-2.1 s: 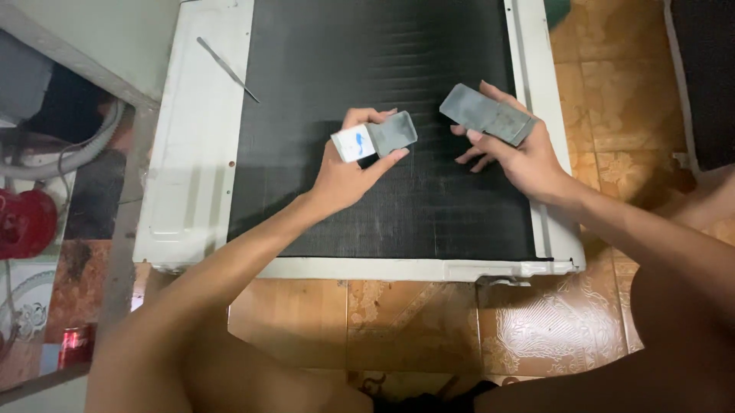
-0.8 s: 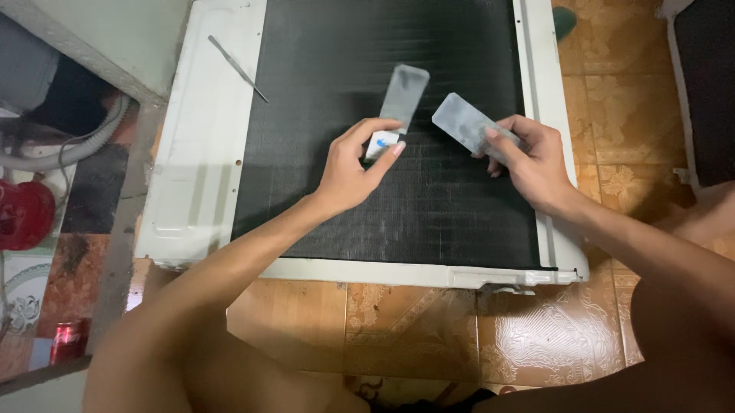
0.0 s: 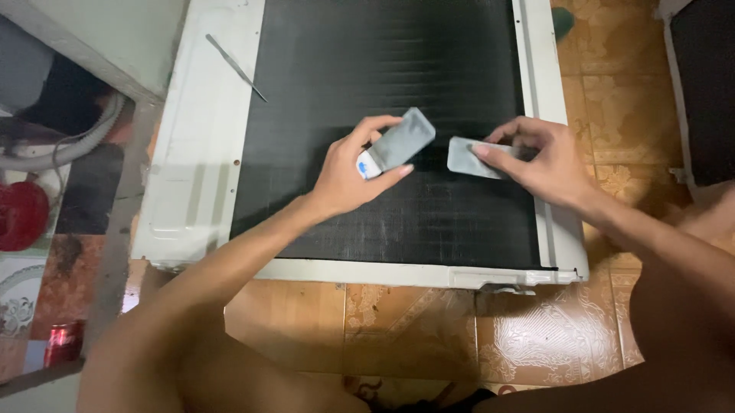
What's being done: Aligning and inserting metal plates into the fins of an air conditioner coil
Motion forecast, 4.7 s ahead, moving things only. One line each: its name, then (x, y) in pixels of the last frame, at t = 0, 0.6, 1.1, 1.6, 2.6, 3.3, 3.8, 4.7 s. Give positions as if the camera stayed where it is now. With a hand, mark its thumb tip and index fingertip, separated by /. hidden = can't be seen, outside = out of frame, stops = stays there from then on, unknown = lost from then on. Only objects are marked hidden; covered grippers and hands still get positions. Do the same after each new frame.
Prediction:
gray metal plate with white and blue labeled end: (397, 143) (399, 195) (404, 196) (405, 198) (416, 197) stops
plain gray metal plate: (491, 159) (491, 197) (486, 197) (483, 199) (483, 197) (479, 196) stops
left hand: (407, 169)/(398, 122) (401, 210)/(419, 187) (402, 211)/(423, 189) (404, 210)/(422, 189) (415, 206)/(419, 182) (416, 200)/(404, 192) (421, 207)/(414, 189) (422, 205)/(419, 188)
right hand: (482, 153)/(492, 143) (482, 197)/(494, 186) (476, 194)/(496, 190) (473, 197)/(493, 189) (475, 197)/(493, 187) (468, 197)/(489, 190) (468, 197)/(489, 187) (466, 195)/(484, 192)

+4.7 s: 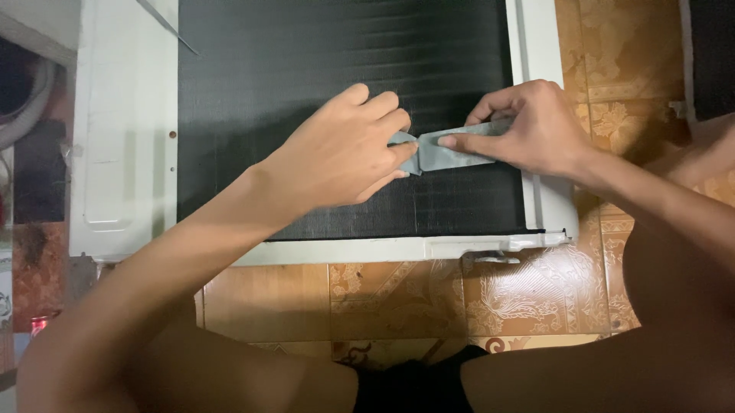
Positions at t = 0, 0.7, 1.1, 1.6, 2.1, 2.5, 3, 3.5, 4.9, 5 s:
gray metal plate with white and blue labeled end: (401, 154) (364, 152) (377, 156) (382, 155) (383, 155) (385, 156) (385, 155) (393, 155) (380, 161) (381, 161)
plain gray metal plate: (466, 146) (488, 143) (479, 147) (472, 148) (471, 148) (469, 149) (466, 149) (469, 148) (481, 148) (477, 151)
left hand: (403, 164)/(398, 143) (369, 171)/(386, 137) (383, 173)/(397, 142) (384, 166)/(400, 138) (385, 166)/(401, 137) (388, 165)/(402, 137) (387, 165)/(401, 136) (392, 163)/(399, 139) (382, 178)/(399, 149) (384, 179)/(399, 149)
right hand: (454, 146)/(475, 141) (482, 141)/(501, 129) (469, 147)/(490, 136) (460, 145)/(482, 136) (458, 147)/(480, 136) (455, 148)/(479, 141) (452, 147)/(477, 135) (456, 148)/(477, 135) (470, 146)/(494, 144) (466, 149)/(489, 143)

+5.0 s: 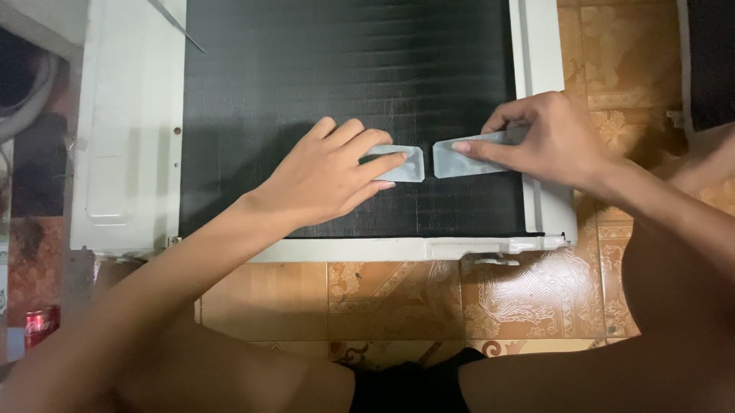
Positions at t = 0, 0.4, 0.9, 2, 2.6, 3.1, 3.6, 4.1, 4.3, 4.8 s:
gray metal plate with white and blue labeled end: (384, 163) (382, 161) (383, 161) (397, 162) (391, 161) (387, 160) (392, 143) (383, 162) stops
plain gray metal plate: (479, 154) (476, 156) (467, 157) (467, 154) (467, 154) (466, 154) (475, 139) (472, 154) (470, 153) (467, 158)
left hand: (387, 181)/(402, 151) (386, 175)/(402, 146) (386, 173)/(401, 147) (394, 170)/(390, 151) (393, 168)/(398, 143) (389, 170)/(404, 144) (393, 161)/(416, 121) (384, 176)/(401, 146) stops
right hand: (468, 152)/(491, 146) (463, 153)/(487, 148) (453, 154)/(477, 146) (449, 153)/(481, 140) (449, 152)/(474, 144) (449, 151)/(474, 143) (462, 136)/(478, 136) (462, 150)/(487, 149) (457, 148)/(484, 144) (452, 154)/(477, 146)

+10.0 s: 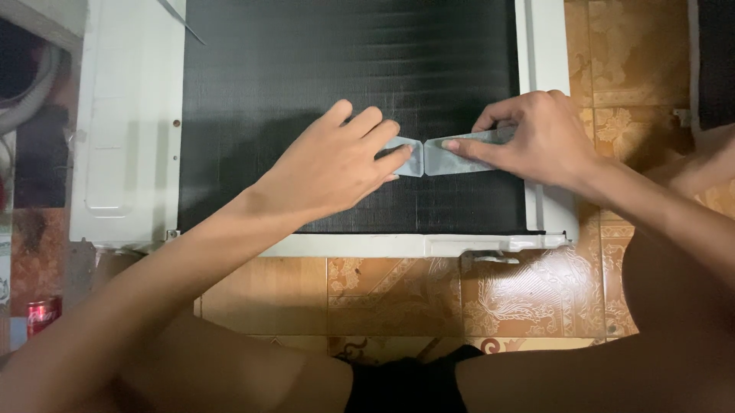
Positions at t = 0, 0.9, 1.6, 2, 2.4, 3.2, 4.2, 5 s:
gray metal plate with white and blue labeled end: (394, 156) (388, 155) (384, 155) (383, 156) (382, 156) (382, 156) (379, 155) (375, 147)
left hand: (393, 165)/(407, 136) (389, 163)/(408, 135) (384, 164)/(403, 140) (383, 166)/(402, 141) (382, 166)/(401, 141) (379, 169)/(401, 141) (383, 171)/(394, 147) (373, 165)/(394, 131)
right hand: (455, 147)/(483, 143) (455, 146)/(480, 139) (451, 147)/(481, 142) (451, 146)/(479, 138) (453, 145)/(479, 137) (453, 145)/(481, 137) (460, 140)/(482, 140) (470, 137)/(498, 139)

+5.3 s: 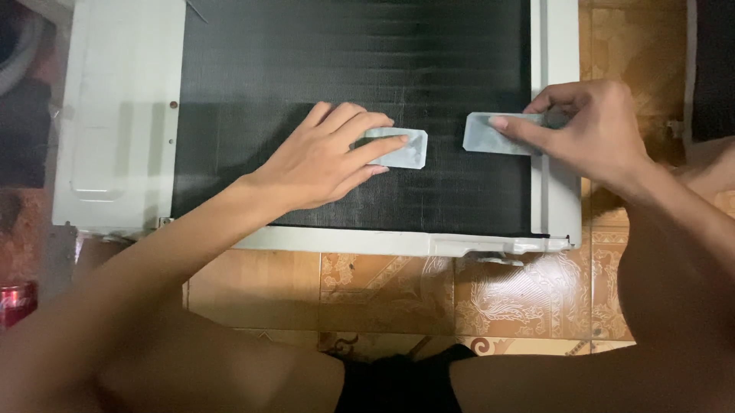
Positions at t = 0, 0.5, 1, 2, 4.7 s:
gray metal plate with white and blue labeled end: (385, 147) (383, 141) (384, 140) (389, 144) (389, 130)
plain gray metal plate: (511, 133) (503, 148) (502, 152) hidden (666, 165)
left hand: (380, 164)/(404, 134) (382, 159)/(405, 131) (383, 158)/(406, 131) (385, 161)/(410, 135) (389, 152)/(412, 122)
right hand: (506, 127)/(529, 122) (491, 143)/(521, 143) (489, 146)/(527, 150) (700, 140)/(706, 127) (655, 190)/(665, 163)

